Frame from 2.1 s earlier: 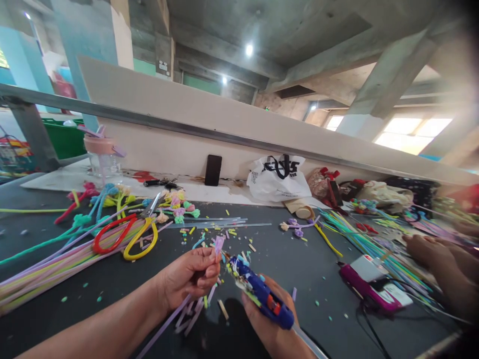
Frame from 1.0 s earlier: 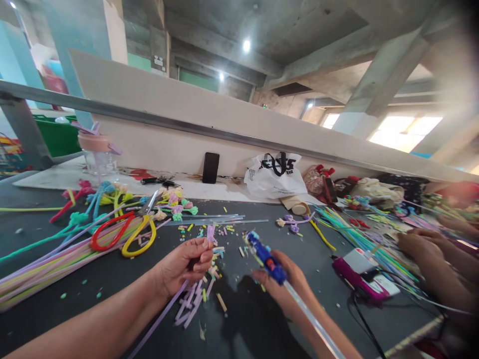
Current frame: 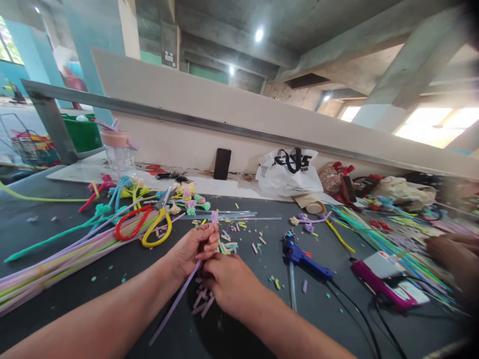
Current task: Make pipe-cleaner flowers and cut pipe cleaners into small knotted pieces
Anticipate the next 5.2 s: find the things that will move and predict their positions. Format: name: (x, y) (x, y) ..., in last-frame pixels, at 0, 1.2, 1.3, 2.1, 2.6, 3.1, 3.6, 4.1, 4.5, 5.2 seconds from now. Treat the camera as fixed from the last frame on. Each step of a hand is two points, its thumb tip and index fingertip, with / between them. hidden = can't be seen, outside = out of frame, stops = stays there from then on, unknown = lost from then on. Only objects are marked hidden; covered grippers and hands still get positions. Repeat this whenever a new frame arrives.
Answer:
purple pipe-cleaner flower with stem: (204, 249) (222, 259) (221, 259) (222, 263) (221, 265) (222, 265) (220, 262) (222, 264) (222, 265) (207, 251)
left hand: (216, 228)/(214, 233) (229, 247)/(228, 252) (229, 247)/(227, 252) (232, 253)/(230, 256) (233, 255)/(230, 257) (233, 257)/(230, 259) (230, 253)/(227, 255) (232, 256)/(229, 258) (233, 258)/(228, 260) (219, 233)/(215, 238)
right hand: (210, 279)/(205, 282) (237, 246)/(239, 245) (240, 245)/(241, 244) (245, 243)/(243, 243) (243, 244)/(241, 245) (242, 244)/(241, 245) (249, 236)/(243, 232) (244, 241)/(242, 242) (244, 241)/(243, 247) (247, 235)/(246, 234)

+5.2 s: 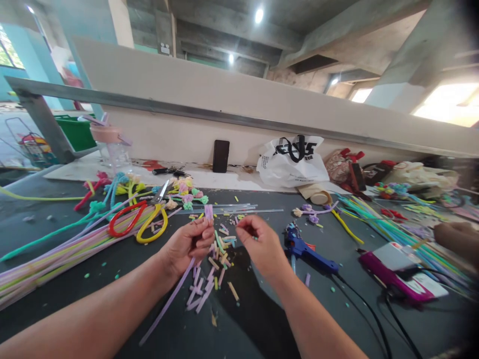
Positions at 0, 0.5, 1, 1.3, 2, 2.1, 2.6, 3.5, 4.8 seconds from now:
blue hot glue gun: (305, 250) (305, 250) (305, 250) (305, 250) (305, 250) (305, 250) (305, 250) (317, 237) (261, 272)
purple pipe-cleaner flower with stem: (198, 246) (195, 242) (196, 246) (201, 246) (207, 251) (207, 252) (209, 253) (206, 255) (206, 256)
left hand: (211, 227)/(207, 232) (206, 220)/(204, 223) (208, 222)/(204, 228) (213, 228)/(208, 233) (222, 234)/(219, 240) (222, 234)/(219, 240) (223, 237)/(218, 243) (223, 237)/(216, 245) (223, 239)/(217, 248)
right hand: (241, 228)/(240, 227) (202, 272)/(196, 274) (217, 254)/(215, 258) (224, 248)/(222, 240) (228, 247)/(227, 250) (232, 241)/(230, 245) (232, 253)/(233, 258) (297, 246)/(296, 230) (252, 273)/(258, 288)

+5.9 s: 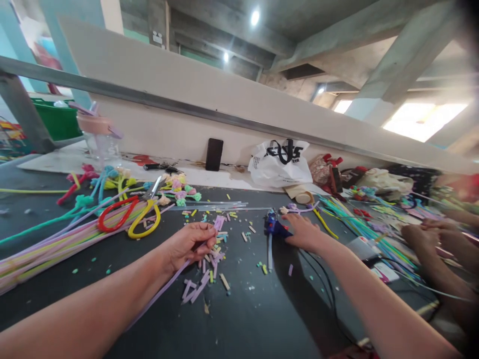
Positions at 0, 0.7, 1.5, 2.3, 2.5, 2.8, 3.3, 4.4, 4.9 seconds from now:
purple pipe-cleaner flower with stem: (200, 249) (202, 245) (206, 246) (212, 250) (212, 249) (213, 252) (213, 256) (213, 258) (211, 251)
short purple pipe-cleaner piece: hidden hidden (226, 259) (231, 238) (235, 236) (233, 239) (233, 241) hidden hidden
left hand: (218, 231)/(212, 238) (218, 229)/(212, 239) (220, 230)/(214, 240) (224, 235)/(221, 243) (224, 236)/(220, 245) (227, 240)/(223, 251) (228, 244)/(223, 253) (229, 247)/(224, 254) (226, 241)/(222, 249)
right hand: (286, 233)/(281, 221) (230, 254)/(224, 256) (237, 248)/(228, 253) (234, 237)/(233, 243) (241, 232)/(240, 237) (239, 234)/(242, 240) (237, 236)/(240, 242) (236, 237)/(239, 243) (246, 224)/(238, 222)

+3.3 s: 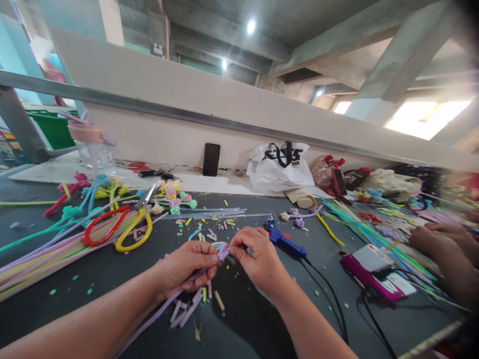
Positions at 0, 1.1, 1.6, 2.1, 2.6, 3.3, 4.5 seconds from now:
blue hot glue gun: (282, 239) (282, 239) (282, 239) (282, 239) (271, 241) (252, 245) (240, 259)
purple pipe-cleaner flower with stem: (204, 271) (203, 274) (201, 266) (194, 256) (193, 260) (190, 258) (192, 255)
left hand: (221, 257)/(214, 267) (221, 261)/(216, 269) (218, 254)/(213, 263) (208, 237)/(203, 244) (210, 240)/(205, 252) (208, 235)/(204, 243) (209, 233)/(203, 243)
right hand: (230, 247)/(233, 254) (230, 248)/(233, 255) (240, 234)/(232, 232) (263, 221)/(258, 219) unknown

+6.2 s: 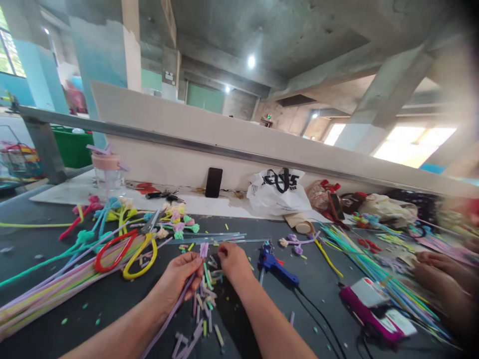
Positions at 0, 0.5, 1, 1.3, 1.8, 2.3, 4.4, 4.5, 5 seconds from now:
purple pipe-cleaner flower with stem: (192, 278) (198, 272) (206, 262) (203, 260) (198, 260) (201, 265) (201, 274) (200, 274) (204, 270)
left hand: (203, 257)/(200, 272) (209, 254)/(206, 269) (219, 245)/(216, 247) (214, 243)/(212, 246) (209, 243)/(207, 245) (210, 246)/(210, 249) (212, 264)/(209, 267) (213, 261)/(210, 265) (215, 255)/(214, 263)
right hand: (224, 251)/(220, 253) (228, 251)/(226, 252) (219, 255)/(219, 256) (213, 249)/(216, 254) (214, 254)/(214, 256) (213, 249)/(213, 259) (221, 253)/(220, 256) (223, 246)/(221, 244) (221, 259)/(216, 246)

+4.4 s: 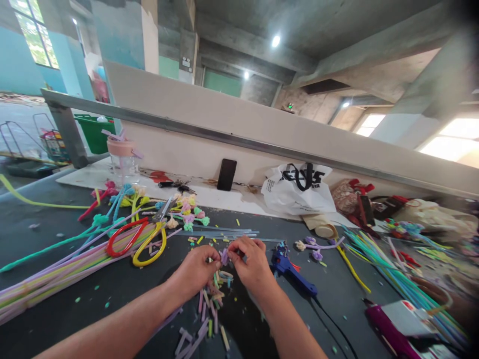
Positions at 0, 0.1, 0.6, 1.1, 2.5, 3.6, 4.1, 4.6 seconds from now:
left hand: (221, 264)/(218, 267) (222, 261)/(218, 265) (225, 257)/(223, 264) (224, 251)/(220, 257) (224, 261)/(223, 269) (221, 250)/(215, 253) (223, 256)/(217, 261) (224, 256)/(222, 263)
right hand: (231, 253)/(230, 257) (234, 246)/(231, 244) (231, 263)/(226, 246) (233, 267)/(229, 245) (230, 258)/(231, 255) (238, 245)/(238, 238) (236, 247)/(232, 242) (234, 252)/(230, 247)

